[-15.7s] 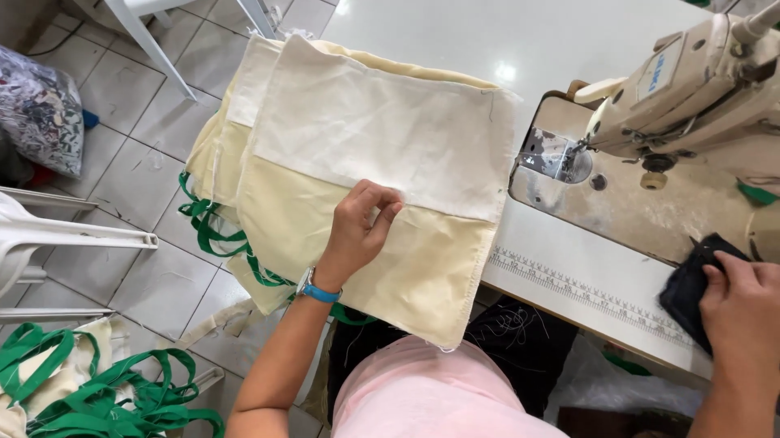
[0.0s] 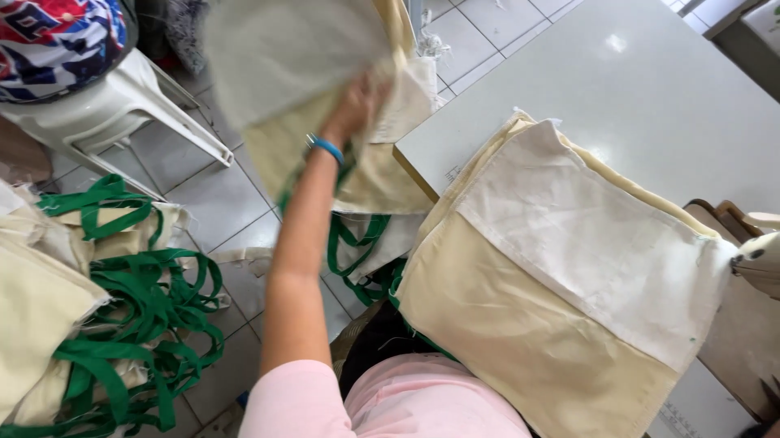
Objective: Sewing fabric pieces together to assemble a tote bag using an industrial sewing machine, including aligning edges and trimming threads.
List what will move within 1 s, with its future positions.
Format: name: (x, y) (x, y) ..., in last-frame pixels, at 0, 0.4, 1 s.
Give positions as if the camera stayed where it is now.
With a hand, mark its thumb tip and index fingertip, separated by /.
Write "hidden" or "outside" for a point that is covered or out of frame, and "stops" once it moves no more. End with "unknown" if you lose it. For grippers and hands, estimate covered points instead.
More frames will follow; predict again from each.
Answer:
cream and white tote bag: (299, 97) (354, 133) (354, 133)
left hand: (374, 77)/(387, 80) (427, 214)/(426, 197) (398, 187)/(404, 171)

